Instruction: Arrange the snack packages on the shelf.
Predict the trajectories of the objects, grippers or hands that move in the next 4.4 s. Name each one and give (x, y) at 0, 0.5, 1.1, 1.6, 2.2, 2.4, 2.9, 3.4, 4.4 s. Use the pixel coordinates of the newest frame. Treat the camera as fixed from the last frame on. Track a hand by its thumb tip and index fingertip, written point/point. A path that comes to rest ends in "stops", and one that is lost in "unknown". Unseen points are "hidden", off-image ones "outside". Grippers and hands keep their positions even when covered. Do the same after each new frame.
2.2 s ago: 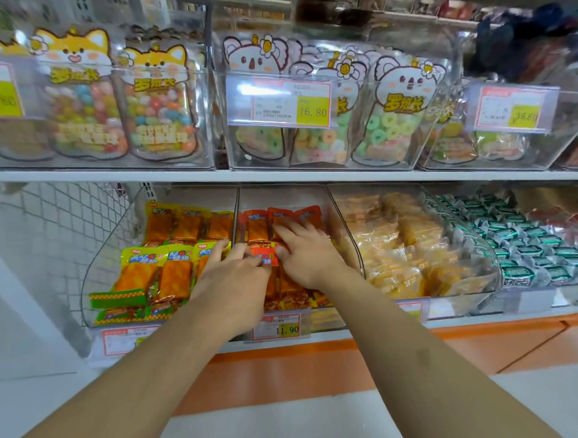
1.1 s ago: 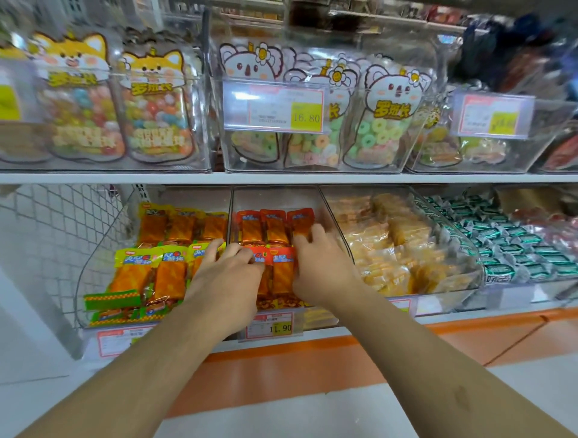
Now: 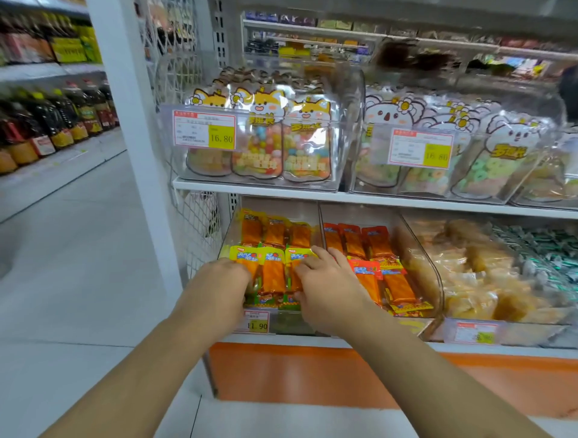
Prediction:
yellow-green orange snack packet: (246, 265) (248, 266) (247, 246) (240, 254) (240, 254) (240, 254) (242, 255) (242, 257) (243, 263)
left hand: (236, 297)/(241, 297) (259, 278)/(241, 293) (249, 277)/(257, 248) (245, 243)/(259, 234) (261, 276)/(279, 254) (260, 298)/(271, 261) (262, 286)/(274, 270) (254, 268)/(266, 254) (246, 255)/(248, 249)
right hand: (296, 291)/(297, 267) (294, 287)/(296, 266) (295, 273)/(293, 245) (302, 245)/(293, 232) (299, 268)/(291, 249) (311, 298)/(298, 268) (304, 293)/(299, 273) (299, 286)/(294, 263) (273, 255)/(261, 229)

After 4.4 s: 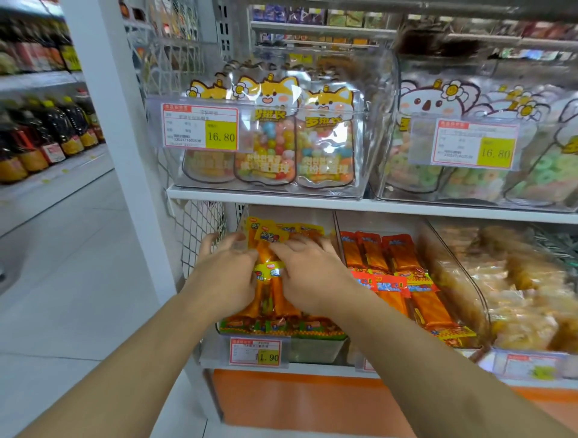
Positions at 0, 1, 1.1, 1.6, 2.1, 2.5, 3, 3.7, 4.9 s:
left hand: (254, 271)/(256, 263) (251, 269)/(258, 262) (253, 267)/(256, 263) (245, 261)/(252, 252) (258, 278)/(261, 265) (270, 287)/(260, 264) (269, 289)/(264, 264) (289, 291)/(282, 268) (302, 329)/(307, 287)
right hand: (285, 271)/(271, 241) (259, 259)/(261, 228) (259, 260)/(262, 229) (267, 249)/(264, 228) (262, 250)/(264, 224) (272, 243)/(267, 226) (265, 255)/(265, 230) (296, 272)/(293, 235) (329, 337)/(319, 293)

